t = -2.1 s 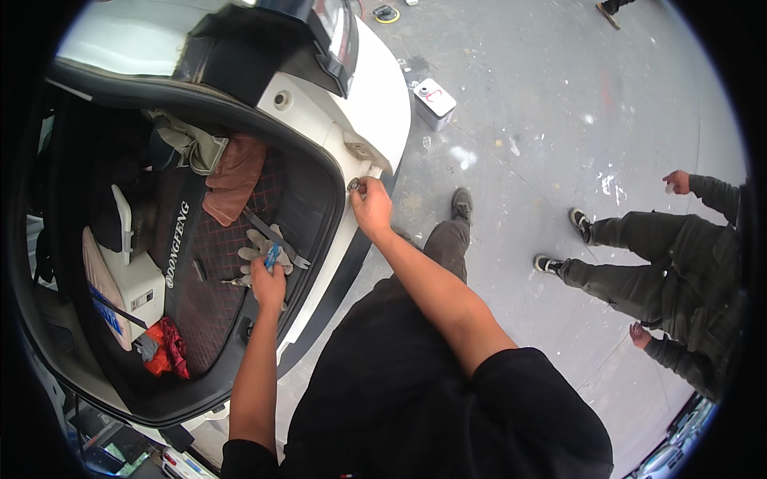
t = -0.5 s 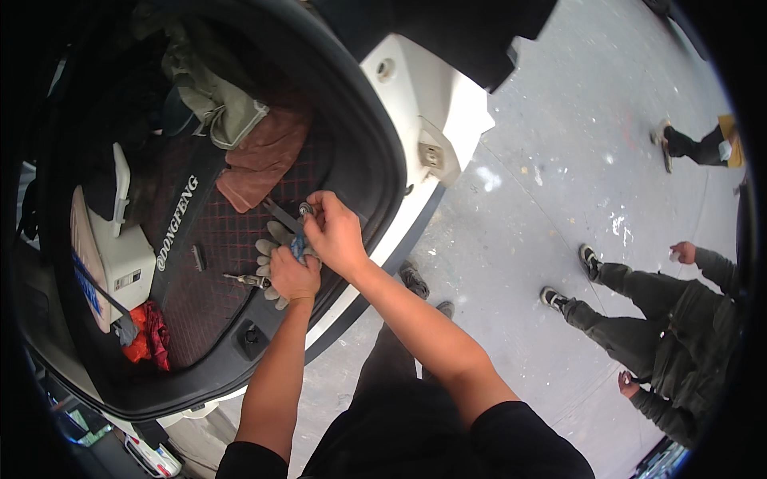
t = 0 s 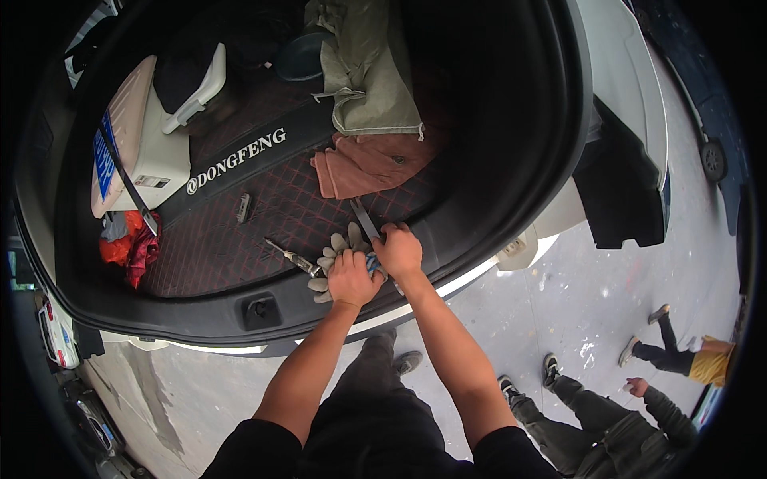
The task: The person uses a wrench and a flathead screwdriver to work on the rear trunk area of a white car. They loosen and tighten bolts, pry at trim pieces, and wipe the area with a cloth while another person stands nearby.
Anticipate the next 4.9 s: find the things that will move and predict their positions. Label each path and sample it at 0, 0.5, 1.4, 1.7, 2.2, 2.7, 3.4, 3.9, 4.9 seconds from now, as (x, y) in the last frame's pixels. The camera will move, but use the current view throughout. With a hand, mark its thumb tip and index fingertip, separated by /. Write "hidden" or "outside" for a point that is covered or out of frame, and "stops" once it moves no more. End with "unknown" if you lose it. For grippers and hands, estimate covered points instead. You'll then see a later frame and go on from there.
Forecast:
ratchet wrench with extension bit: (300, 262) (300, 262) (435, 340) (489, 328) (491, 299) (489, 298) (492, 298) (484, 293) (477, 290)
white and blue work glove: (339, 257) (342, 302) (276, 244) stops
flat metal pry tool: (368, 226) (327, 198) (332, 214) stops
left hand: (375, 269)/(362, 262) (365, 308)/(354, 295) (358, 309)/(358, 286) (375, 347)/(376, 330) (324, 357)/(318, 347) (349, 353)/(344, 342) (352, 351)/(348, 340) (433, 320)/(431, 315) (476, 279)/(475, 287)
right hand: (377, 240)/(385, 233) (336, 213)/(343, 197) (442, 364)/(440, 330) (489, 337)/(493, 322) (496, 305)/(496, 296) (490, 305)/(493, 294) (491, 306)/(498, 301) (482, 309)/(490, 300) (483, 312)/(492, 303)

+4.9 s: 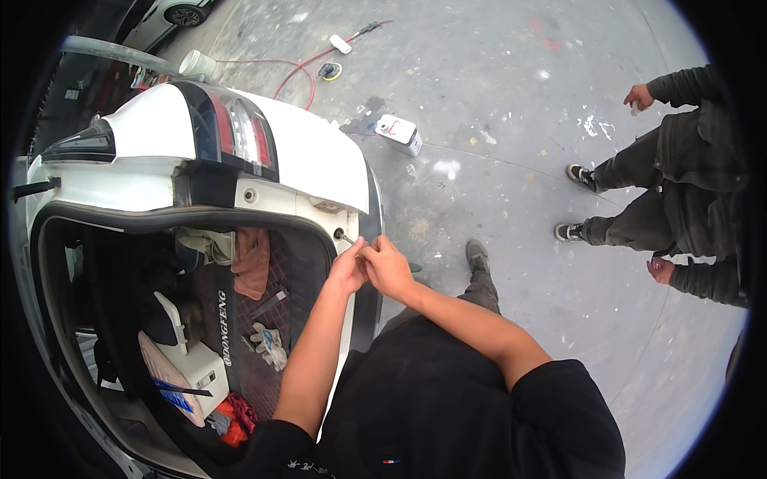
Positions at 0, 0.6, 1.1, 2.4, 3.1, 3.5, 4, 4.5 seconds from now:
ratchet wrench with extension bit: (362, 248) (371, 248) (367, 249) (366, 249) (370, 250) stops
left hand: (359, 241)/(368, 244) (360, 244)/(365, 241) (360, 241)/(366, 242) (365, 239)/(372, 246) (368, 242)/(374, 247) (366, 242)/(371, 245) (355, 247)/(350, 244) (350, 235)/(347, 232)
right hand: (368, 261)/(367, 248) (378, 258)/(379, 246) (375, 261)/(373, 244) (377, 265)/(373, 249) (381, 262)/(379, 247) (378, 259)/(377, 247) (391, 257)/(385, 244) (383, 260)/(381, 247)

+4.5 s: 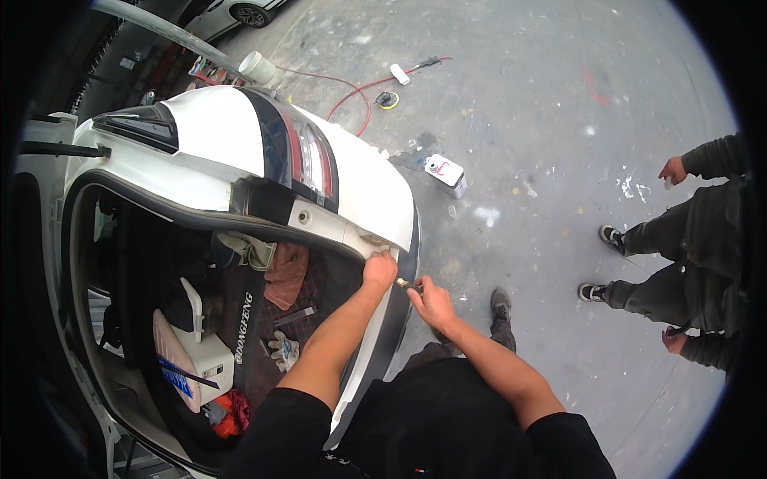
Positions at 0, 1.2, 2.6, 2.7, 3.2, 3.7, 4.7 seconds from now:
ratchet wrench with extension bit: (407, 286) (402, 283) (454, 304) (455, 306) (464, 300) (382, 255) (355, 240)
left hand: (387, 266)/(384, 262) (381, 263)/(384, 255) (382, 266)/(379, 260) (382, 267)/(379, 260) (378, 272)/(373, 265) (333, 302)/(329, 298) (356, 337)/(349, 331)
right hand: (415, 296)/(416, 284) (408, 292)/(413, 284) (457, 315)/(462, 306) (458, 317)/(463, 307) (468, 311)/(471, 301) (393, 270)/(389, 248) (363, 253)/(359, 233)

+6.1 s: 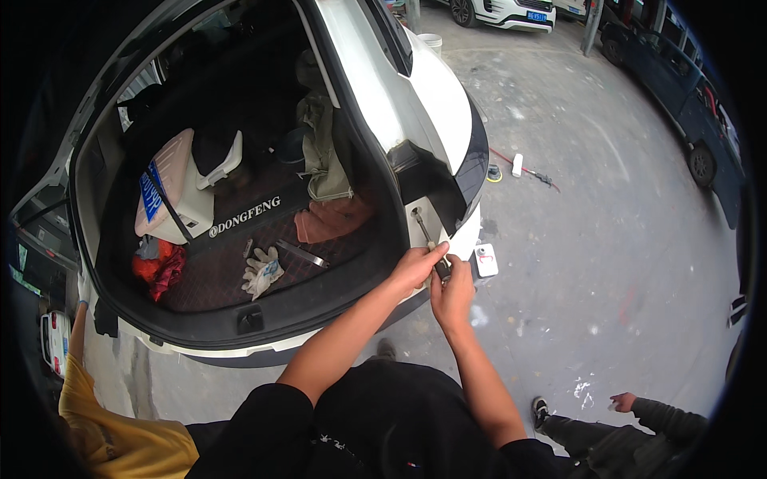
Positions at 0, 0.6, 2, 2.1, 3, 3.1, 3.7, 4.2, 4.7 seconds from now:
ratchet wrench with extension bit: (436, 255) (441, 268) (436, 263) (443, 265) (440, 264) (438, 260) (448, 265) (436, 264) (436, 260)
left hand: (445, 244)/(440, 264) (445, 253)/(442, 260) (444, 257)/(441, 261) (446, 250)/(444, 255) (438, 247)/(440, 253) (439, 247)/(441, 255) (445, 243)/(444, 249) (417, 238)/(413, 211) (424, 240)/(417, 243)
right hand: (437, 271)/(449, 256) (437, 284)/(454, 273) (437, 281)/(446, 263) (440, 278)/(453, 262) (443, 285)/(446, 271) (445, 285)/(444, 269) (451, 277)/(456, 259) (439, 284)/(444, 269) (443, 279)/(449, 256)

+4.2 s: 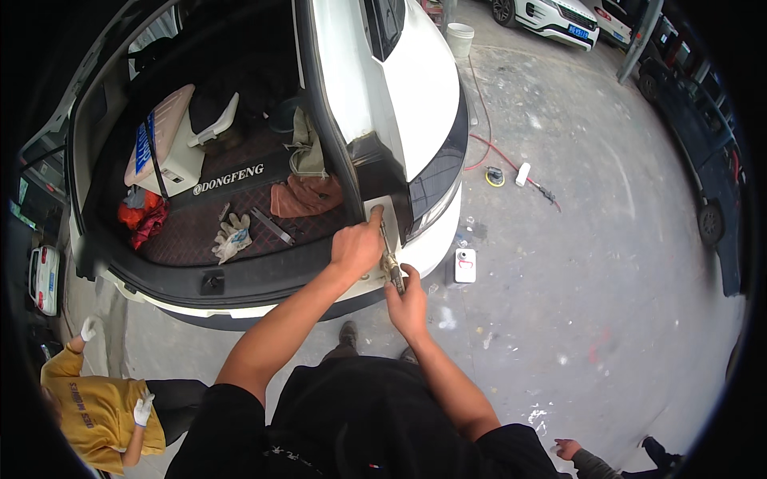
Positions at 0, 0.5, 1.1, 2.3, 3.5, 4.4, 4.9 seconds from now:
ratchet wrench with extension bit: (392, 266) (392, 263) (395, 264) (392, 297) (383, 305) (389, 265) (391, 260)
left hand: (376, 235)/(378, 206) (385, 238)/(378, 239) (381, 230)/(388, 235) (364, 221)/(356, 217) (357, 217)/(351, 215) (375, 226)/(382, 226) (380, 230)/(371, 211)
right hand: (391, 287)/(400, 272) (393, 284)/(404, 262) (394, 283)/(404, 263) (396, 315)/(401, 297) (386, 321)/(391, 303) (390, 282)/(398, 267) (392, 276)/(399, 263)

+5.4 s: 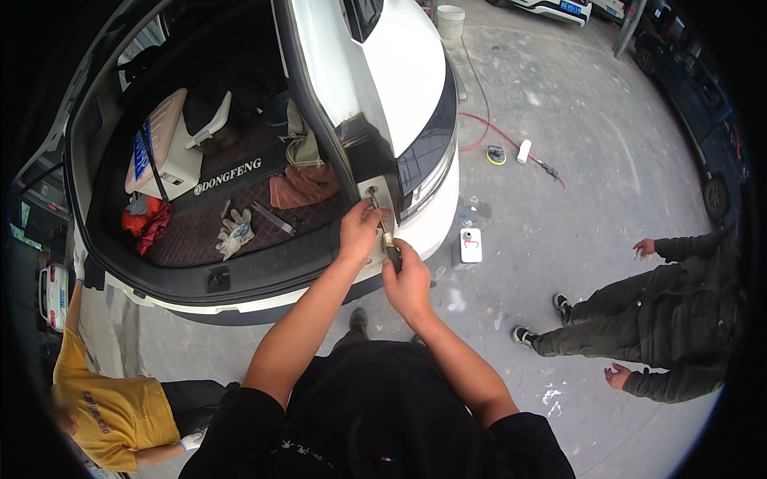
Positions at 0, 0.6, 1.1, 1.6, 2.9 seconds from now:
left hand: (378, 210)/(374, 201) (378, 203)/(385, 215) (379, 198)/(387, 217) (380, 197)/(388, 218) (371, 201)/(376, 204)
right hand: (391, 257)/(399, 240) (383, 271)/(405, 251) (389, 269)/(398, 248) (393, 273)/(389, 254) (399, 275)/(392, 266)

